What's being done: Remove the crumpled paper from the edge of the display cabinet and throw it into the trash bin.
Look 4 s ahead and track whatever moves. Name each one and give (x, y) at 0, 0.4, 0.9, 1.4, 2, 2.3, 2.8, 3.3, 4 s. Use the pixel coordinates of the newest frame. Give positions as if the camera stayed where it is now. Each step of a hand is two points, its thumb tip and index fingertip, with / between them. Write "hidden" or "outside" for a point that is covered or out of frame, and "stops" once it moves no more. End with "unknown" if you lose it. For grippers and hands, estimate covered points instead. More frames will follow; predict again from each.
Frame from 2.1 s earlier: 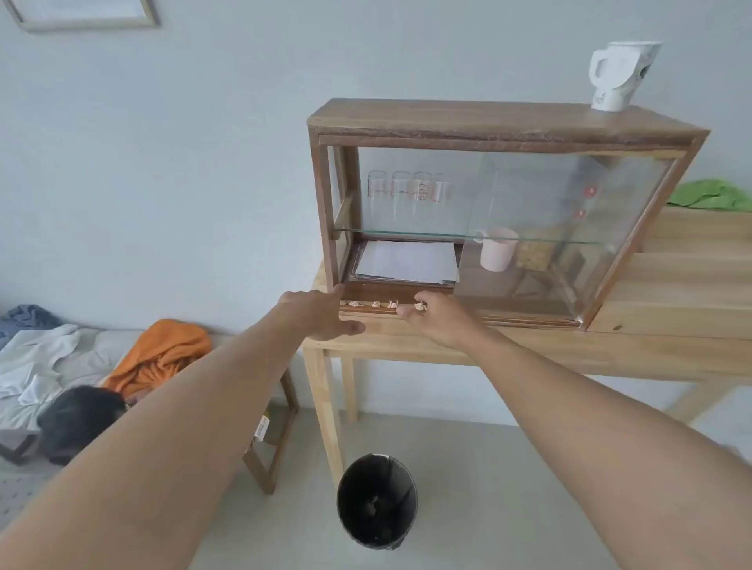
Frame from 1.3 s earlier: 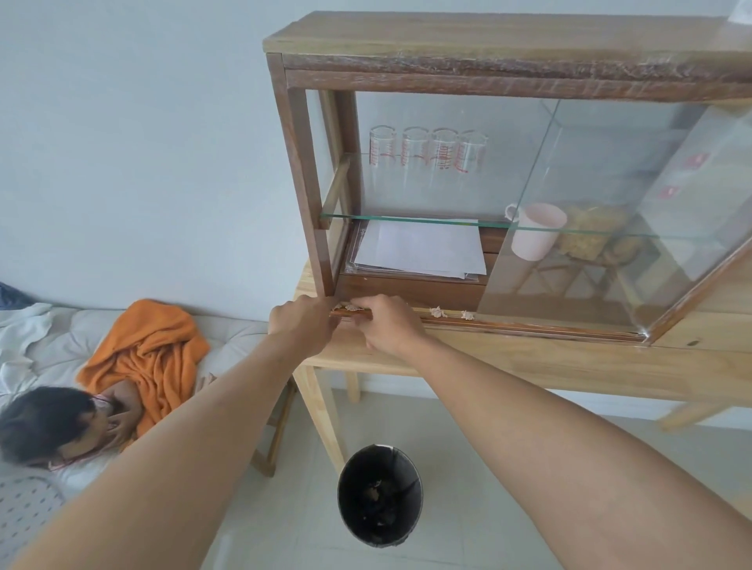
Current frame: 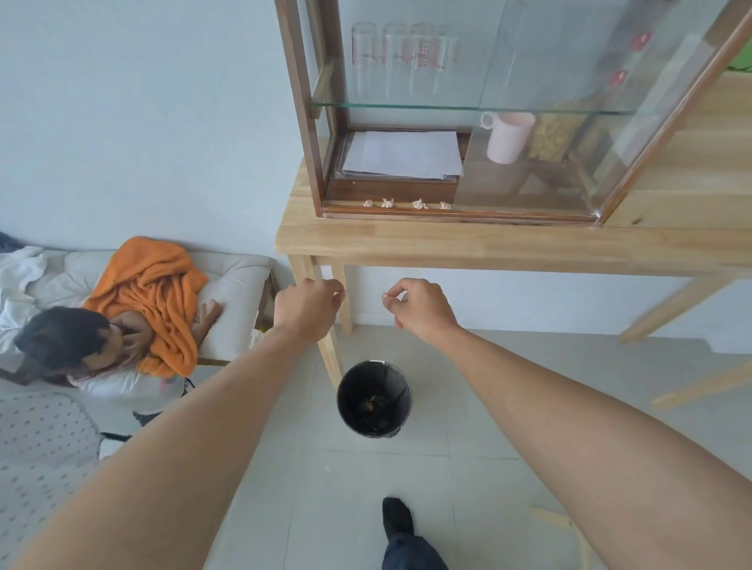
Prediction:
small crumpled paper ball: (336, 294) (347, 339) (360, 351) hidden hidden hidden hidden hidden hidden
small crumpled paper ball: (385, 296) (391, 342) (392, 359) hidden hidden hidden hidden hidden hidden
small crumpled paper ball: (368, 203) (368, 203) (368, 203) (368, 203) (368, 203) (368, 203) (369, 203) (364, 205) (346, 290)
small crumpled paper ball: (387, 203) (387, 203) (387, 203) (387, 203) (387, 203) (387, 203) (387, 205) (392, 203) (392, 292)
left hand: (338, 288)/(340, 287) (345, 335)/(345, 336) (360, 348)/(357, 350) (352, 336)/(348, 329) (347, 264)/(340, 254) (354, 215)/(345, 210) (370, 197)/(364, 197) (363, 197)/(363, 205) (342, 287)/(348, 292)
right hand: (385, 296)/(388, 302) (390, 341)/(397, 351) (393, 357)/(396, 362) (396, 347)/(400, 344) (411, 285)/(419, 276) (410, 232)/(417, 225) (385, 198)/(390, 194) (396, 204)/(393, 210) (394, 290)/(394, 295)

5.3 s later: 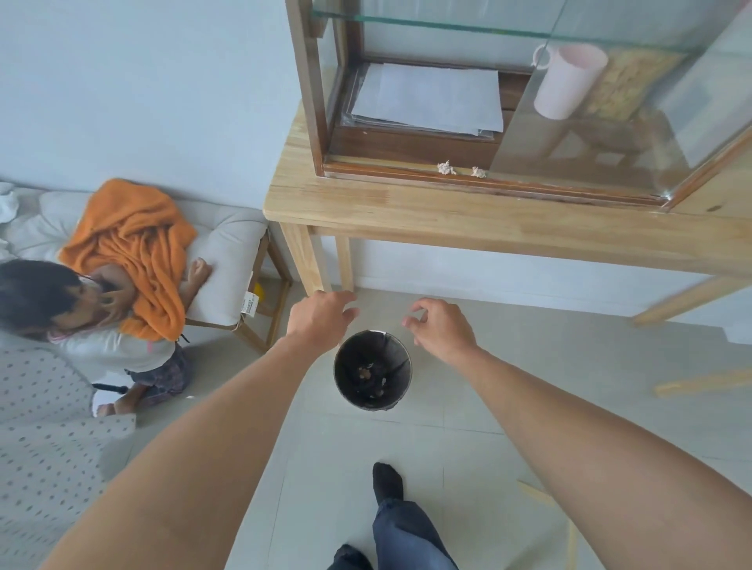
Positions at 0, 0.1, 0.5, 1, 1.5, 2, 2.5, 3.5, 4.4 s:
small crumpled paper ball: (445, 168) (445, 168) (445, 168) (445, 168) (445, 168) (448, 169) (422, 189) (367, 314) hidden
small crumpled paper ball: (478, 172) (478, 172) (478, 172) (478, 172) (478, 173) (476, 175) (464, 196) (396, 326) hidden
left hand: (355, 304)/(352, 292) (353, 299)/(350, 286) (352, 258)/(351, 240) (384, 188)/(382, 174) (435, 175)/(435, 159) (442, 164)/(440, 164) (420, 182)/(417, 186) (365, 309)/(362, 310) (366, 270)/(363, 252)
right hand: (407, 316)/(410, 310) (409, 312)/(413, 305) (432, 272)/(436, 263) (457, 192)/(461, 186) (474, 176)/(478, 154) (484, 175)/(475, 169) (469, 198)/(462, 198) (399, 327)/(395, 329) (442, 287)/(442, 275)

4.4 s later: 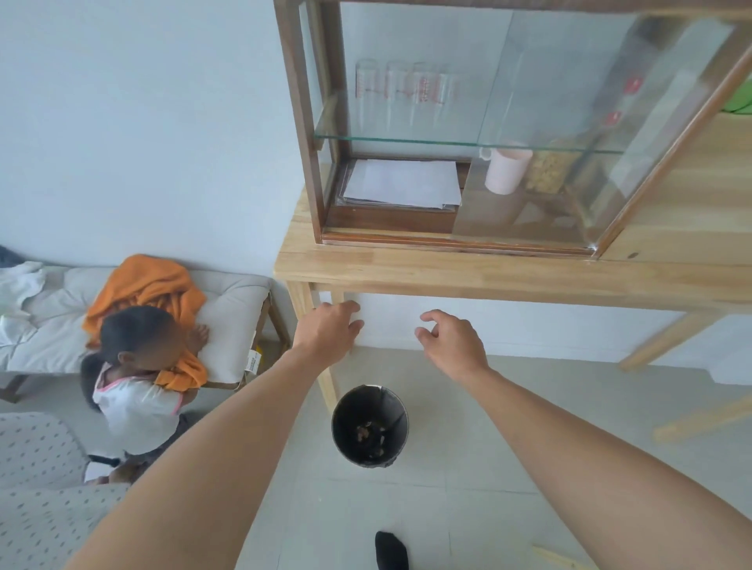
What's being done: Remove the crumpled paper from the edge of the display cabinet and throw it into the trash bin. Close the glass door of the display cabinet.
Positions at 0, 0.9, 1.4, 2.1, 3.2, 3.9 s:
sliding glass cabinet door: (570, 141) (570, 141) (576, 137) (488, 132) (403, 127) (411, 129)
left hand: (357, 315)/(355, 302) (340, 204)/(292, 148) (357, 208)/(293, 145) (353, 221)/(294, 146) (332, 227)/(294, 150) (437, 204)/(395, 138)
right hand: (422, 327)/(422, 318) (500, 215)/(503, 177) (510, 198)/(518, 122) (434, 193)/(424, 117) (364, 180)/(340, 110) (474, 200)/(497, 162)

